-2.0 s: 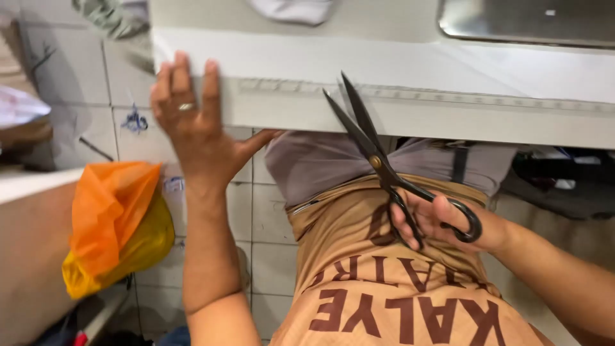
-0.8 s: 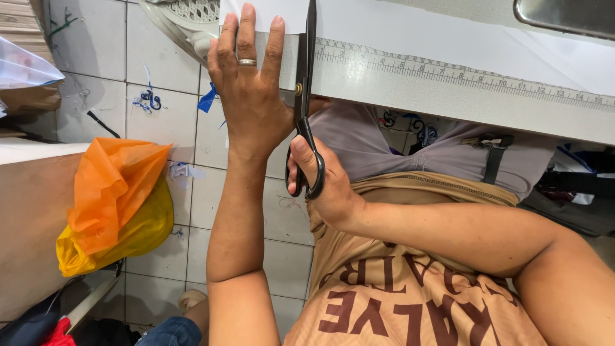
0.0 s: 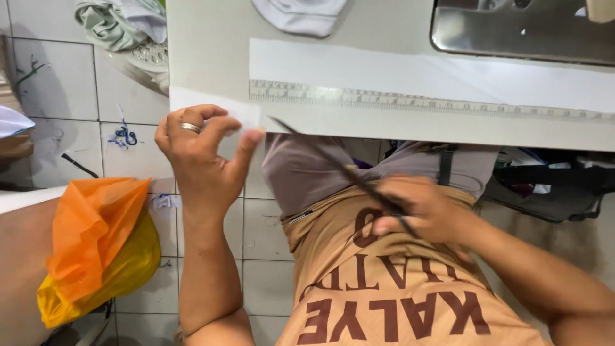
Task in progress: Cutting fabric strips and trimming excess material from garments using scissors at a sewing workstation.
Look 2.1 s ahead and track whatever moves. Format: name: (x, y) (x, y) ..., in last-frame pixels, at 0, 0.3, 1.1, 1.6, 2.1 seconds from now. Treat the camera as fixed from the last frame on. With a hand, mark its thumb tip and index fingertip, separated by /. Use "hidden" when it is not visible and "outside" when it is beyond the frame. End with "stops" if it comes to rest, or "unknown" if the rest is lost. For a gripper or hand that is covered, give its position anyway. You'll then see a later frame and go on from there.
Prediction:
black tailor scissors: (356, 178) (579, 94) outside stops
long white fabric strip: (432, 77) (453, 68) (419, 60) (419, 60) (405, 68)
left hand: (260, 132)/(240, 131) (272, 60)/(256, 54) (433, 96)/(437, 71) (418, 65)/(425, 39) (383, 67)/(382, 39)
right hand: (373, 230)/(381, 216) (556, 156)/(570, 146) (505, 93)/(506, 53) (457, 61)/(486, 26) (432, 81)/(460, 46)

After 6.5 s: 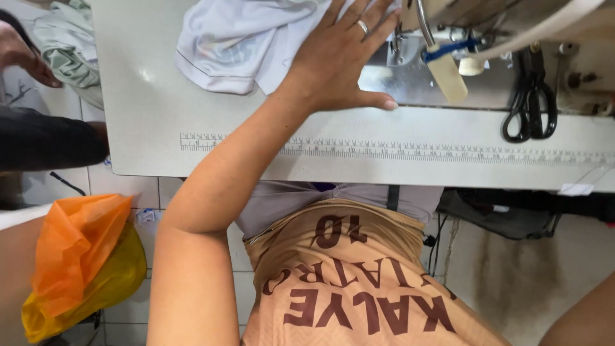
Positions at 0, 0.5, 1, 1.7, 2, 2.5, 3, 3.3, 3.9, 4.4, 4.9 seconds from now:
black tailor scissors: (530, 88) (530, 88) (530, 88) (444, 158) (346, 134) (376, 185) (451, 160) (512, 122) (542, 156) stops
long white fabric strip: (382, 46) (389, 21) (326, 3) (290, 57) (293, 57) (304, 134) (309, 137) (303, 143) (285, 138) (539, 103) (520, 118)
pale jersey with lime green trim: (245, 40) (245, 40) (245, 40) (245, 40) (245, 40) (245, 40) (245, 40) (245, 40) (227, 11) (257, 70) (239, 56)
left hand: (399, 111)/(399, 14) (403, 93)/outside (368, 71)/outside (290, 79)/(287, 91) (298, 84)/(296, 76) (301, 151)/(297, 152) (312, 150)/(303, 142) (364, 98)/(365, 66) (230, 112)/(225, 99) (268, 13)/outside outside

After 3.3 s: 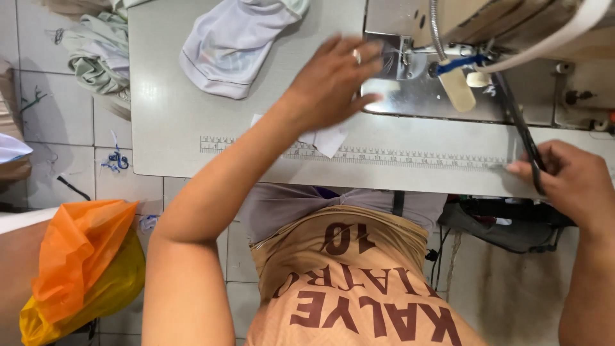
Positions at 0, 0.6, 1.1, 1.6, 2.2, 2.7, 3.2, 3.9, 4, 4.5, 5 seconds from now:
black tailor scissors: (520, 125) (556, 145) stops
long white fabric strip: (319, 140) (304, 133) (548, 103) (534, 111) stops
pale jersey with lime green trim: (235, 43) (254, 14) (277, 71) (263, 55) (262, 96) (277, 108) (294, 107) (321, 106) (319, 109) (311, 120) (308, 112)
left hand: (380, 98)/(381, 69) (253, 107)/(249, 94) (293, 17)/outside (280, 1)/outside outside outside/(208, 15) unknown
right hand: (509, 167)/(525, 165) (366, 125)/(369, 129) (482, 127)/(499, 110) (308, 52)/(332, 8) (367, 155)/(361, 121) (375, 162)/(372, 133) (389, 144)/(393, 145) (473, 139)/(481, 143) (499, 137)/(506, 138) (506, 122)/(511, 122) (495, 135)/(500, 136)

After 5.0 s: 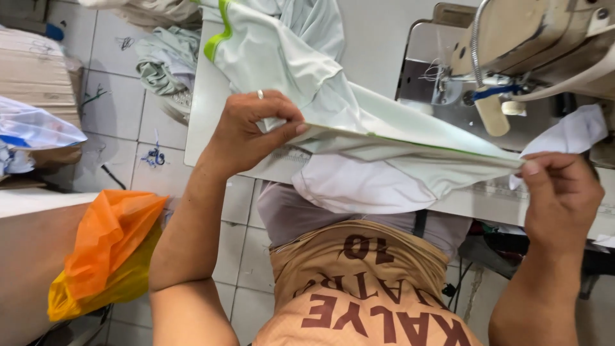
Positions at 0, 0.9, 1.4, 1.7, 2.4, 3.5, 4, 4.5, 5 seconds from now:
black tailor scissors: (567, 102) (554, 175) (467, 153) (460, 153) (603, 148) stops
long white fabric strip: (569, 133) (532, 162) (481, 164) (477, 165) (544, 139) (544, 139) (544, 139) (517, 144) (568, 116)
pale jersey with lime green trim: (346, 125) (332, 99) (317, 93) (316, 95) (328, 116) (303, 98) (318, 80) (340, 72) (334, 63)
left hand: (308, 128)/(303, 128) (383, 142)/(378, 146) (388, 136)/(382, 134) (387, 138)/(381, 134) (415, 143)/(423, 107) (433, 65)/(429, 45) (439, 71)/(446, 66) (426, 101)/(438, 82) (447, 195)/(450, 184)
right hand: (529, 164)/(534, 165) (532, 202)/(562, 198) (481, 203)/(514, 181) (483, 203)/(514, 182) (567, 183)/(596, 153) (407, 181)/(410, 171) (413, 145)/(426, 116) (519, 119)/(529, 114) outside

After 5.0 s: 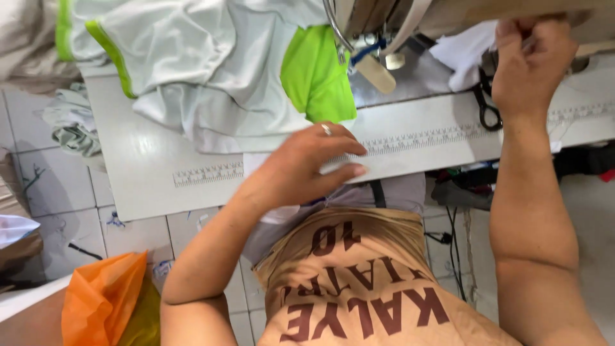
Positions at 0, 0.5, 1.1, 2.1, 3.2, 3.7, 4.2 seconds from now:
long white fabric strip: (466, 53) (548, 113) (405, 207) (396, 169) (369, 183) (392, 163) (379, 180)
left hand: (363, 171)/(366, 158) (447, 178)/(446, 114) (405, 213)/(393, 200) (403, 174)/(396, 180) (386, 191)/(374, 190) (416, 175)/(411, 180) (409, 191)/(387, 189)
right hand: (511, 20)/(515, 52) (597, 134)/(583, 137) (416, 186)/(396, 181) (432, 172)/(422, 177) (394, 186)/(397, 189) (406, 189)/(416, 180) (408, 185)/(413, 189)

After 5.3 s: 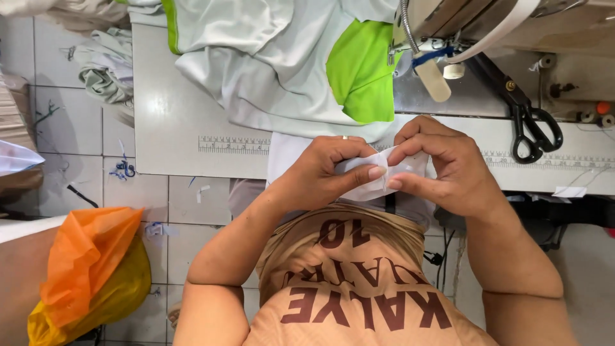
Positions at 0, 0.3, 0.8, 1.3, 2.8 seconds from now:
long white fabric strip: (373, 176) (375, 175) (378, 174) (377, 175) (389, 170)
left hand: (379, 168)/(379, 172) (375, 171)/(376, 179) (376, 173)/(375, 177) (369, 162)/(369, 170) (363, 169)/(365, 168)
right hand: (387, 179)/(391, 164) (383, 171)/(385, 167) (389, 168)/(388, 161) (374, 180)/(378, 184) (408, 171)/(413, 166)

